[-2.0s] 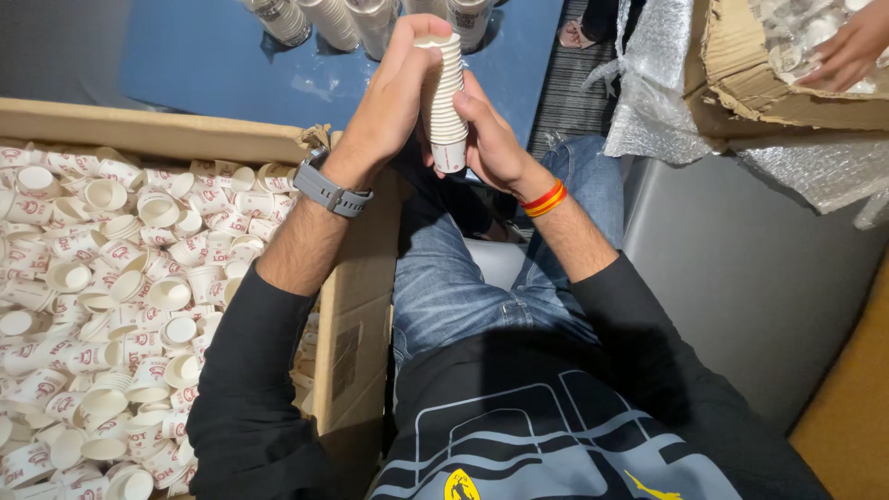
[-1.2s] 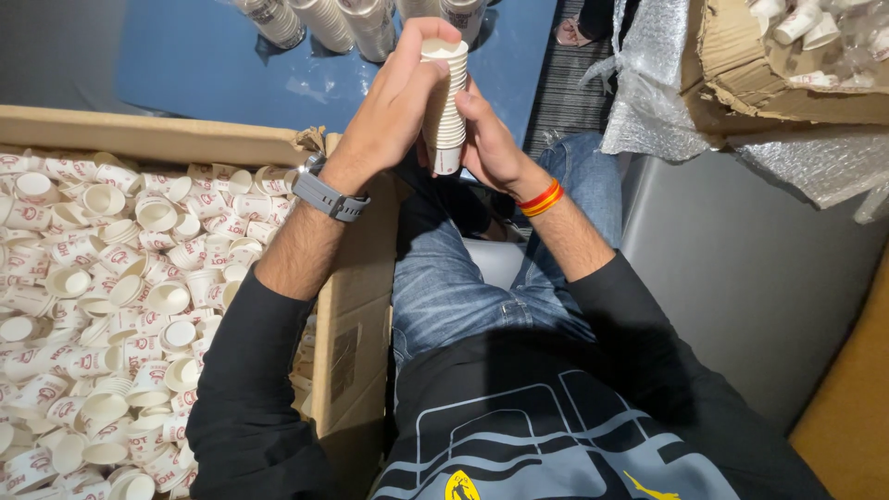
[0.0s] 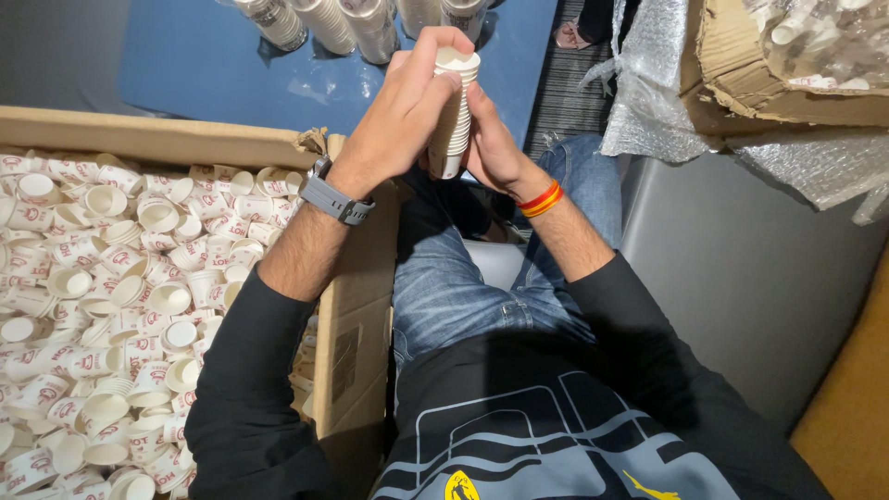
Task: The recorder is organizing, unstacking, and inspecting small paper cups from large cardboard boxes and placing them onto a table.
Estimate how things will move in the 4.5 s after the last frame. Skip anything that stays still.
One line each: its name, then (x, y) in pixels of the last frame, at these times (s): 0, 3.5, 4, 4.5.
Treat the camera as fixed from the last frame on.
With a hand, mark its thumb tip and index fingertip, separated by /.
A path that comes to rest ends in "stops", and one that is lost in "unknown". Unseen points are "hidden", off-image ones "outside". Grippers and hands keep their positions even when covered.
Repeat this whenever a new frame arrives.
tall stack of white paper cups: (450, 114) (411, 70) stops
left hand: (450, 80)/(464, 50) (156, 265)/(130, 259) (221, 288)/(207, 265) (137, 393)/(106, 377)
right hand: (478, 83)/(427, 84) (476, 218)/(485, 190) (503, 215)/(511, 203) (499, 214)/(505, 208)

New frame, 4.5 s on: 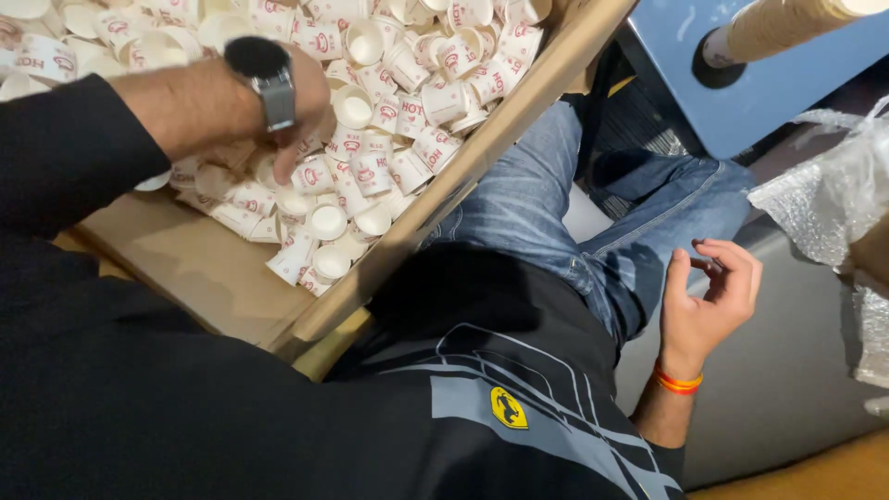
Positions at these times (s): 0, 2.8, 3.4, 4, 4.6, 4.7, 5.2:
clear plastic sleeve: hidden outside outside outside (759, 347) (780, 358) (830, 352)
left hand: (245, 93)/(225, 48) outside outside (662, 333)/(676, 316) (692, 332)/(752, 295) (709, 353)/(775, 301) (760, 307)/(837, 255)
right hand: (681, 249)/(700, 251) outside outside outside (779, 403)/(819, 389) (856, 419)/(871, 411) outside

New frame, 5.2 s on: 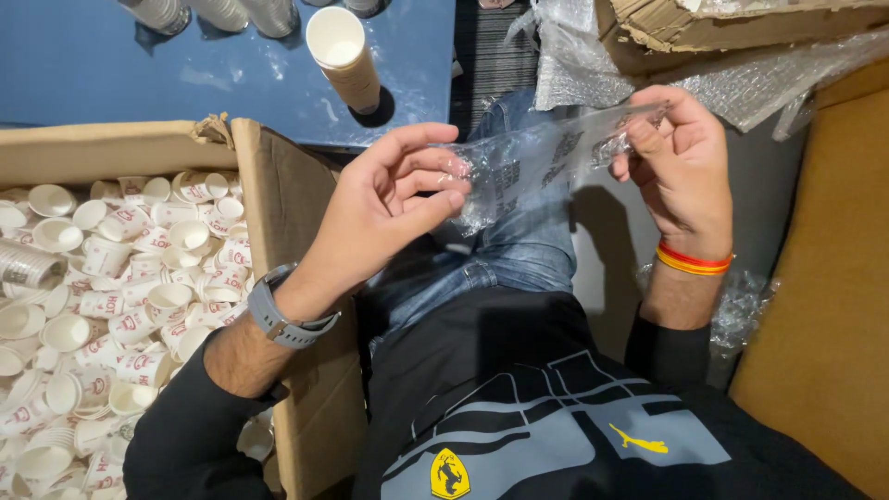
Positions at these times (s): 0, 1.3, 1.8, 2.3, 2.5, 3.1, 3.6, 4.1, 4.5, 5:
tall stack of white paper cups: (346, 61) (346, 61) (346, 61) (353, 56) (395, 47) (477, 37) (403, 134) (394, 223) (450, 200) (465, 205)
clear plastic sleeve: (542, 157) (500, 268) (464, 162) (325, 123) (343, 123) (389, 146) (409, 143) (407, 229) (450, 200) (465, 205)
left hand: (450, 199)/(451, 129) (511, 444)/(509, 354) (476, 190)/(451, 104) (381, 120)/(314, 69) (393, 126)/(333, 75) (421, 161)/(381, 84) (437, 168)/(397, 100) (394, 114)/(364, 115) (404, 144)/(381, 154) (423, 178)/(410, 175)
right hand: (637, 123)/(639, 102) (632, 389)/(661, 360) (512, 121)/(510, 96) (344, 112)/(353, 33) (379, 99)/(390, 39) (401, 147)/(438, 15) (408, 177)/(446, 11) (398, 201)/(417, 125) (427, 234)/(423, 222) (452, 232)/(445, 222)

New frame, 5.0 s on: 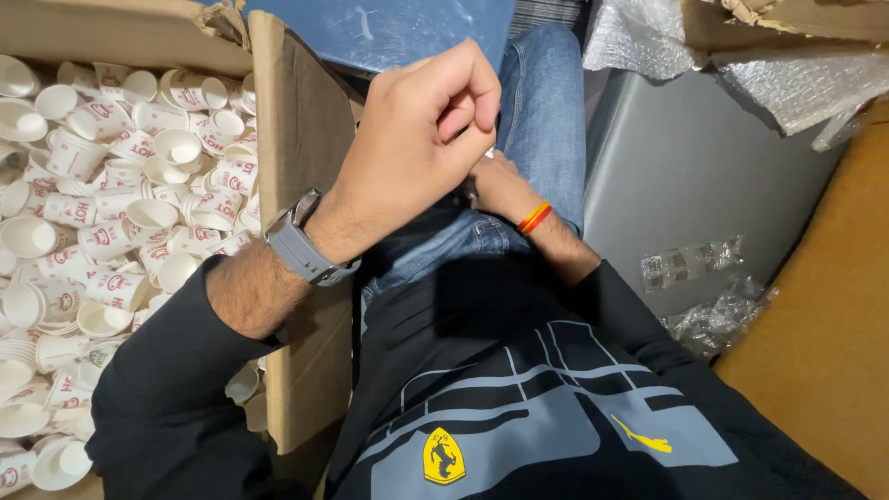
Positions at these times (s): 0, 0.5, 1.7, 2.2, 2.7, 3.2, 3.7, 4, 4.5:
tall stack of white paper cups: (486, 158) (514, 153) outside outside outside stops
clear plastic sleeve: (486, 158) (514, 153) outside outside outside stops
small white paper cup with red print: hidden hidden hidden hidden hidden (224, 180) (365, 246) outside outside
left hand: (486, 118)/(476, 112) (513, 208)/(547, 106) (353, 17)/(378, 6) (137, 183)/(85, 149) (195, 220)/(165, 189) (232, 210)/(191, 174) (381, 291)/(343, 161) (133, 84)/(93, 61) (157, 163)/(162, 151)
right hand: (467, 185)/(461, 174) (544, 133)/(564, 113) (416, 21)/outside outside (420, 29)/(427, 5) (511, 200)/(516, 179) (422, 261)/(408, 240) (502, 47)/(493, 12) (475, 50)/outside

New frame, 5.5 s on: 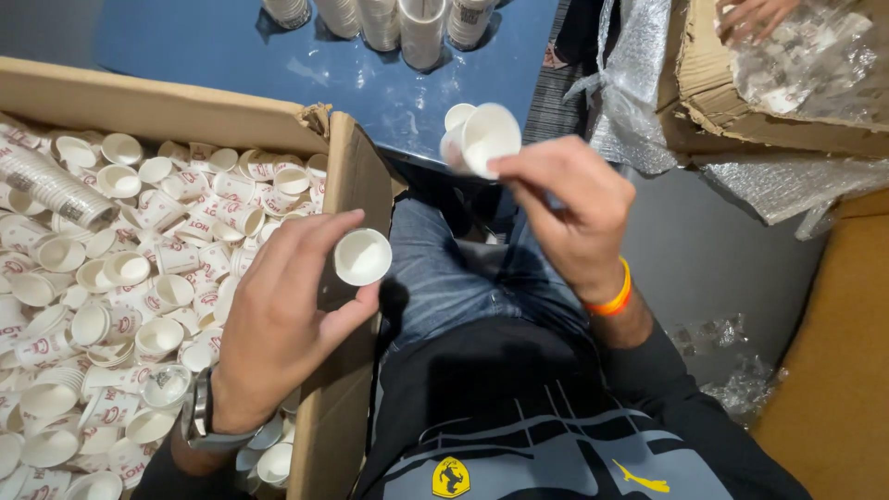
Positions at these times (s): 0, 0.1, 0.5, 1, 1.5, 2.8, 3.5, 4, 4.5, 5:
small white paper cup with red print: (483, 142) (497, 111) (485, 113) hidden hidden hidden hidden hidden hidden hidden
small white paper cup with red print: (363, 257) (376, 253) (460, 138) (473, 138) (465, 129) (465, 129) (465, 129) hidden hidden hidden
small white paper cup with red print: hidden hidden hidden hidden hidden (379, 243) (485, 109) (467, 115) (460, 130) hidden
small white paper cup with red print: hidden hidden hidden hidden hidden (365, 260) (395, 248) (414, 238) (408, 226) (458, 122)
small white paper cup with red print: hidden hidden hidden hidden hidden (329, 354) (371, 344) (389, 333) (395, 325) (389, 314)
small white paper cup with red print: hidden hidden hidden hidden hidden (325, 347) (368, 335) (383, 326) (387, 319) (377, 308)
small white paper cup with red print: hidden hidden hidden hidden hidden (322, 341) (366, 331) (382, 320) (387, 311) (377, 298)
left hand: (374, 286)/(354, 212) (388, 279)/(375, 212) (467, 170)/(465, 103) (479, 176)/(480, 91) (173, 230)/(115, 203) (377, 294)/(365, 240) (407, 281)/(392, 226) (425, 271)/(414, 221) (430, 265)/(409, 217) (364, 211)/(384, 186)
right hand: (492, 184)/(487, 171) (503, 150)/(502, 134) (484, 160)/(482, 133) (530, 179)/(540, 151) (542, 202)/(550, 176) (438, 273)/(437, 228) (501, 132)/(505, 118) (484, 138)/(482, 120) (440, 241)/(434, 215) (466, 166)/(465, 128)

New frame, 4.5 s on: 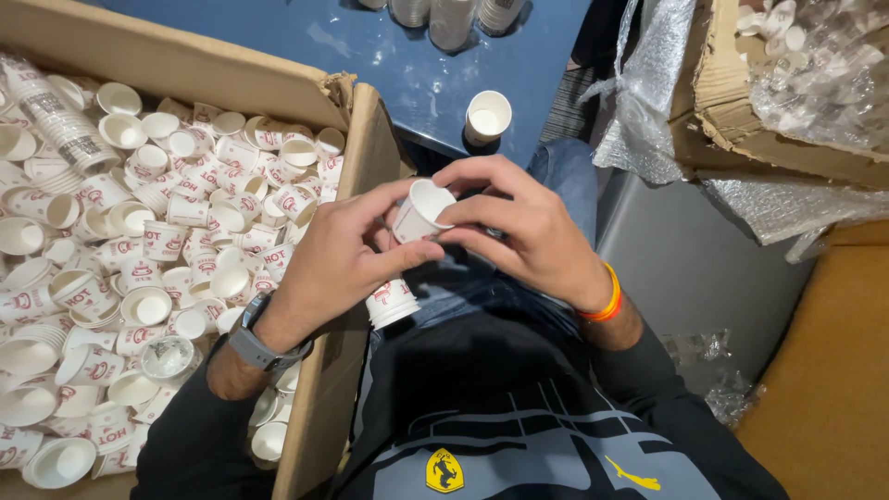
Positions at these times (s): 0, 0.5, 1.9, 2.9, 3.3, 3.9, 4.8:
small white paper cup with red print: (421, 211) (483, 107) hidden hidden hidden hidden hidden
small white paper cup with red print: (396, 312) (392, 301) (487, 99) (476, 110) hidden hidden hidden
small white paper cup with red print: (393, 306) (385, 293) (377, 281) (504, 90) (468, 111) (468, 111) hidden
small white paper cup with red print: (390, 297) (382, 283) (372, 269) (375, 273) (376, 268) (512, 81) (469, 113)
left hand: (439, 253)/(422, 201) (378, 190)/(399, 167) (355, 176)/(372, 161) (354, 174)/(366, 159) (355, 169)/(367, 154) (135, 171)/(114, 141) (176, 166)/(134, 125)
right hand: (453, 229)/(451, 201) (485, 154)/(489, 115) (500, 125)/(502, 104) (504, 117)/(514, 105) (418, 293)/(405, 249) (523, 112)/(526, 102) (502, 200)/(518, 169)

